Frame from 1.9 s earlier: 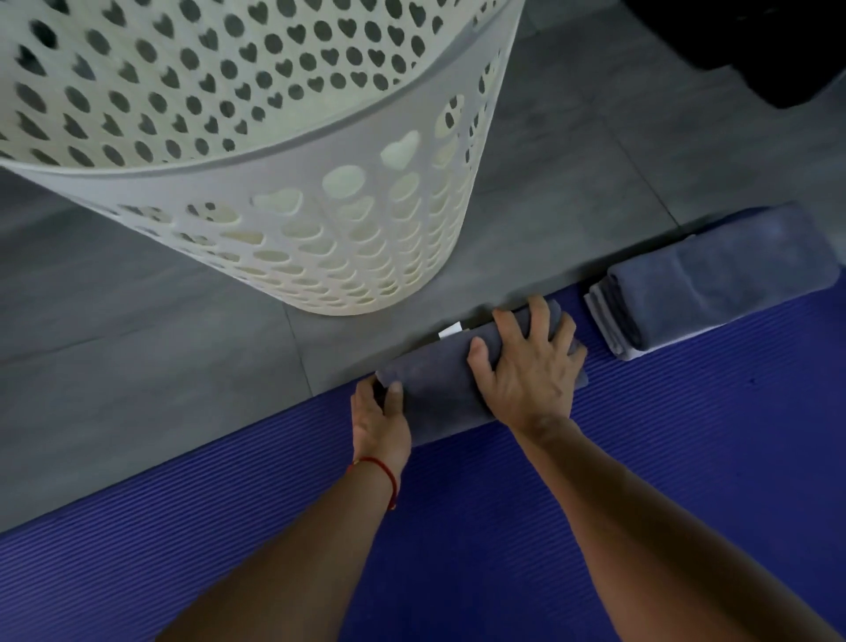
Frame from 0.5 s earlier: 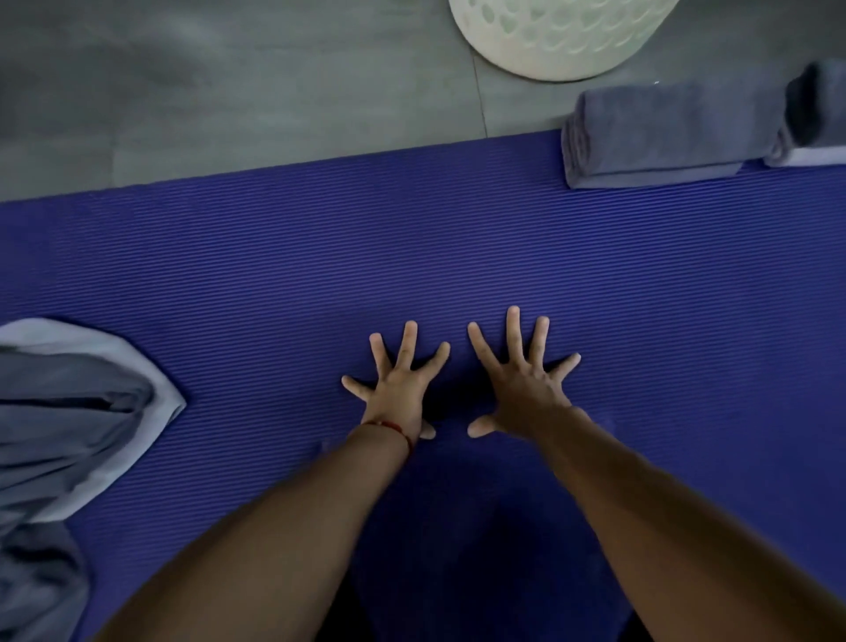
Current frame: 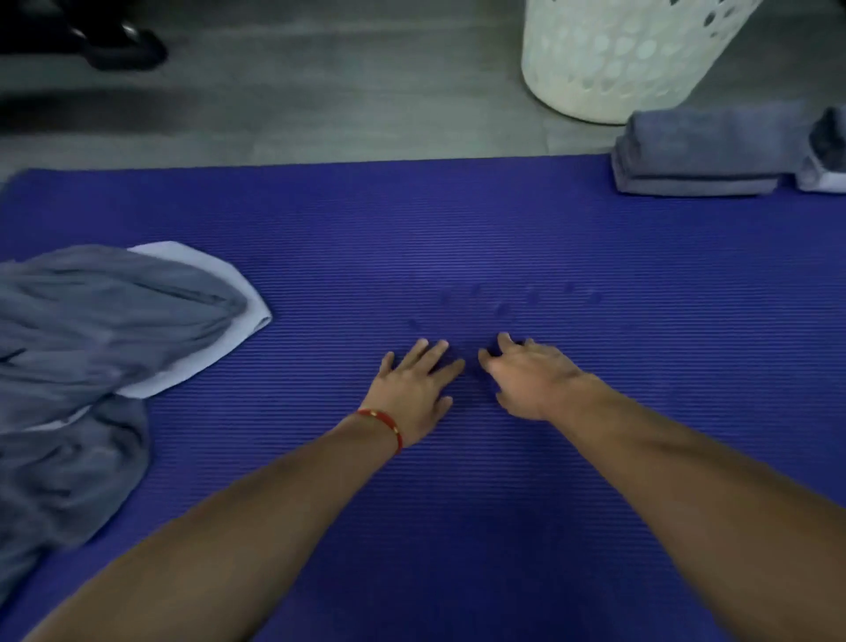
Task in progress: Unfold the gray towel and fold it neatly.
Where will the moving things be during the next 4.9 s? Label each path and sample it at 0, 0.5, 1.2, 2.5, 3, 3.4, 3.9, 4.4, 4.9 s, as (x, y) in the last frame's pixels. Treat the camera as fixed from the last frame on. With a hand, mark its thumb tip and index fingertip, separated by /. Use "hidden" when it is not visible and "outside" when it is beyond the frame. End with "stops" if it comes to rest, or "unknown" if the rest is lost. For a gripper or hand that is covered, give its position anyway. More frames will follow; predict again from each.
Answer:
gray towel with white logo: (112, 324) (112, 324) (74, 329) (404, 454) (416, 475) (440, 431) (469, 367) (470, 385) (689, 383)
left hand: (449, 392)/(460, 352) (130, 445)/(133, 379) (158, 372)/(177, 361) (292, 411)/(289, 433) (358, 372)/(383, 318) (460, 92)/(413, 99) outside (263, 79)/(265, 83) (466, 93)/(438, 152)
right hand: (503, 387)/(483, 348) (325, 439)/(307, 421) (432, 460)/(416, 437) (407, 454)/(385, 417) (378, 386)/(363, 367) (485, 114)/(517, 123) (591, 333)/(614, 349) (693, 480)/(702, 484) outside

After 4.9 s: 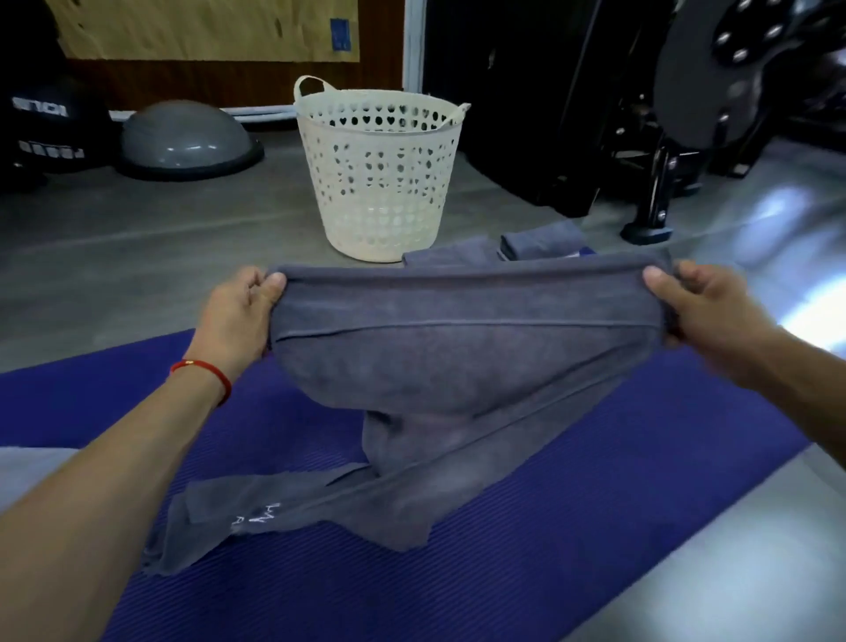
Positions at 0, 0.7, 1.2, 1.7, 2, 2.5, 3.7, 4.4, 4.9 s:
gray towel with white logo: (443, 384) (507, 438) (577, 378) (572, 401) (564, 411) (519, 426) (440, 504) (382, 488) (449, 447)
left hand: (277, 273)/(268, 304) (502, 306)/(499, 299) (631, 252)/(617, 212) (452, 443)/(427, 411) (368, 509)/(370, 467) (289, 468)/(276, 482) (343, 635)/(340, 629) outside outside/(400, 608)
right hand: (641, 264)/(633, 285) (719, 451)/(711, 456) (803, 360)/(810, 352) (557, 497)/(538, 457) (481, 494)/(458, 452) (417, 469)/(403, 442) (268, 412)/(268, 408) (239, 487)/(205, 469) (501, 553)/(494, 545)

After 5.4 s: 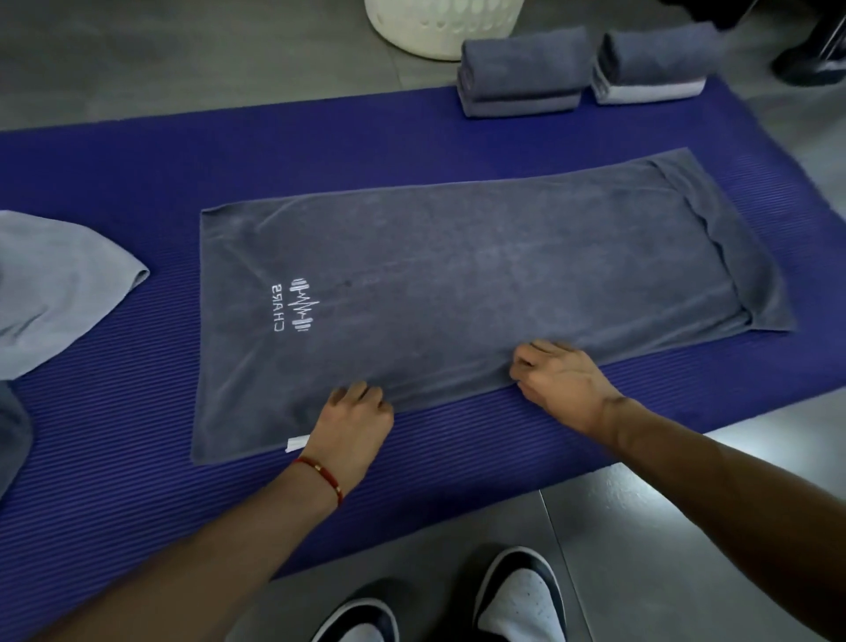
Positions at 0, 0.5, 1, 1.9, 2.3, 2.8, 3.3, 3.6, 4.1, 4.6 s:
gray towel with white logo: (476, 291) (463, 298) (504, 312) (519, 281) (510, 299) (509, 298) (483, 293) (483, 293) (483, 293) (465, 301)
left hand: (333, 454)/(361, 444) (438, 400)/(429, 389) (580, 268)/(585, 237) (566, 260)/(564, 229) (561, 263)/(562, 233) (561, 263)/(563, 233) (554, 260)/(563, 228) (490, 302)/(501, 273) (230, 473)/(232, 441) (201, 459)/(212, 452)
right hand: (529, 385)/(527, 380) (631, 356)/(638, 350) (764, 319)/(764, 352) (665, 192)/(670, 180) (652, 158)/(648, 149) (651, 191)/(682, 182) (571, 282)/(603, 267) (524, 348)/(559, 328) (262, 472)/(259, 430) (242, 451)/(246, 446)

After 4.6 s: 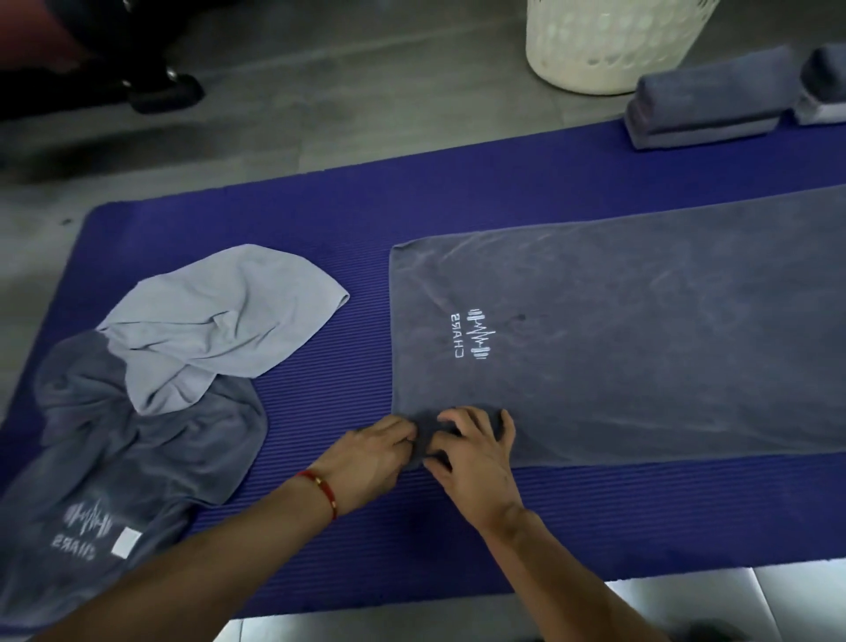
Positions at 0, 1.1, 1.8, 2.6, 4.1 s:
gray towel with white logo: (621, 338) (671, 326) (727, 334) (679, 334) (682, 332)
left hand: (393, 467)/(403, 462) (400, 261)/(409, 257) (502, 222)/(522, 232) outside outside
right hand: (426, 466)/(431, 462) (548, 398)/(566, 429) (699, 396)/(706, 434) outside outside

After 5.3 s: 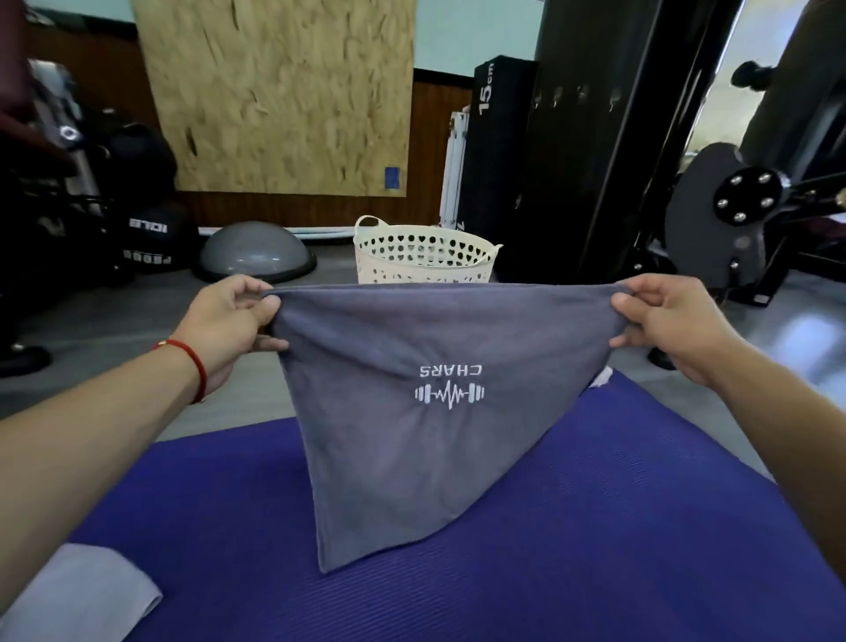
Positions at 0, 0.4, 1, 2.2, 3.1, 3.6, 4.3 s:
gray towel with white logo: (430, 397) (414, 404) (405, 505) outside (417, 639) stops
left hand: (275, 300)/(277, 296) (262, 292)/(267, 283) (253, 530)/(259, 524) (291, 501)/(288, 496) (315, 516)/(302, 486) outside/(360, 626) outside
right hand: (616, 298)/(606, 299) (552, 294)/(543, 298) (541, 481)/(538, 485) (490, 489)/(497, 469) (463, 509)/(471, 479) outside/(475, 629) outside

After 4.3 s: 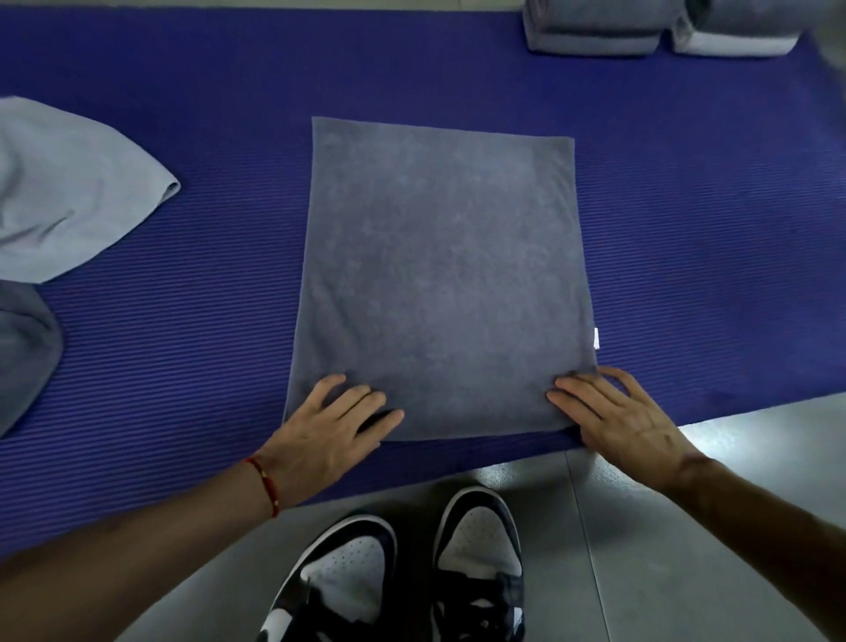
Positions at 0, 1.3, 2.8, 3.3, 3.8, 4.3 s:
gray towel with white logo: (446, 278) (451, 328) (443, 276) (439, 279) (442, 274) (384, 276)
left hand: (367, 437)/(394, 406) (285, 350)/(316, 359) (374, 326)/(374, 282) (460, 363)/(483, 324) (480, 312)/(498, 284) (348, 239)/(356, 232)
right hand: (585, 424)/(558, 391) (613, 362)/(594, 373) (558, 302)/(595, 277) (554, 273)/(576, 285) (562, 246)/(570, 246) (408, 254)/(396, 248)

